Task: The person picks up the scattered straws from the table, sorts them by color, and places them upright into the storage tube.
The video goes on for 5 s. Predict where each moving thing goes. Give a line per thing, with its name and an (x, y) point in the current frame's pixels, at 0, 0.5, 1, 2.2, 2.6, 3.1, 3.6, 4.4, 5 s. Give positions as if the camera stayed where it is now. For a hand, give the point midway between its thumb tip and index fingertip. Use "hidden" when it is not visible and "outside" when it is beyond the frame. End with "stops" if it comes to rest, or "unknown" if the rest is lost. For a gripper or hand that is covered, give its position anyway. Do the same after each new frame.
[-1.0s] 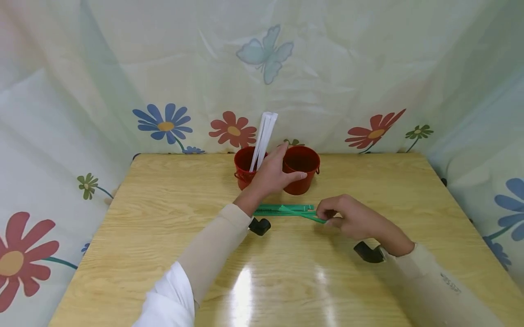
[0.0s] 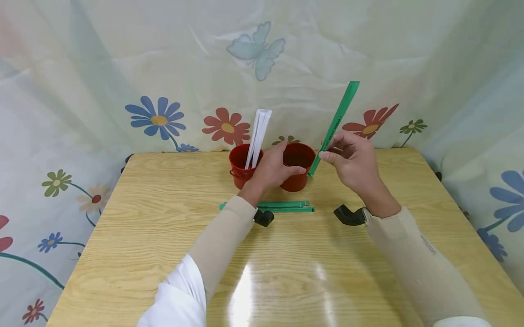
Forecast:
green wrapped straw: (334, 127) (320, 105) (310, 110) (297, 141) stops
green wrapped straw: (275, 211) (275, 211) (275, 211) (267, 226) (271, 234) (279, 211) (313, 133) (315, 108) (311, 118)
right hand: (334, 151) (322, 129) (316, 131) (289, 222) (295, 229) (312, 213) (321, 147) (321, 126) (319, 133)

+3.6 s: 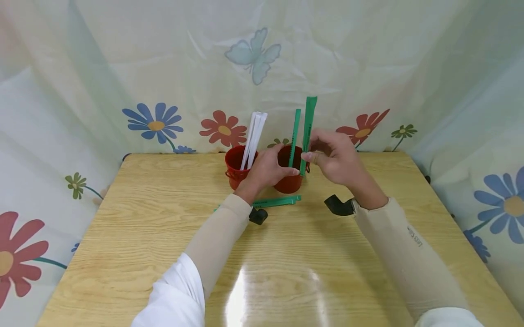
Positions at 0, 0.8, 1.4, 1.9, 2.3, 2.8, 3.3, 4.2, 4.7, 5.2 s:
green wrapped straw: (308, 135) (309, 112) (306, 121) (305, 130) (294, 141) stops
green wrapped straw: (260, 205) (260, 205) (260, 205) (260, 205) (260, 205) (260, 205) (259, 206) (270, 217) (276, 227) (298, 203)
right hand: (315, 148) (315, 128) (313, 135) (312, 138) (310, 153) (291, 196) (284, 201) (296, 219) (317, 222) (328, 212)

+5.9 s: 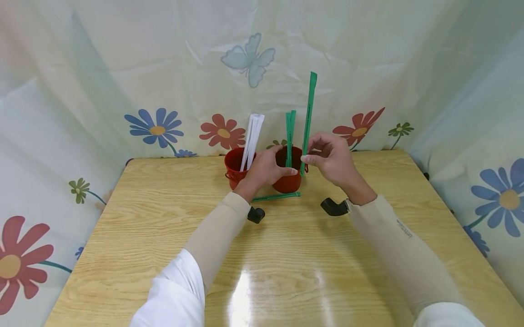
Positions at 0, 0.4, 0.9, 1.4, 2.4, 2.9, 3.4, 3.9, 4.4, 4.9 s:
green wrapped straw: (309, 123) (304, 111) (299, 122) (292, 143) hidden hidden hidden hidden hidden hidden
green wrapped straw: (260, 199) (260, 199) (260, 199) (260, 199) (259, 202) (267, 213) (271, 232) (282, 204) (304, 153) (306, 117)
right hand: (315, 154) (310, 140) (306, 147) (308, 158) (286, 201) (292, 213) (311, 229) (323, 211) (320, 176) (314, 147)

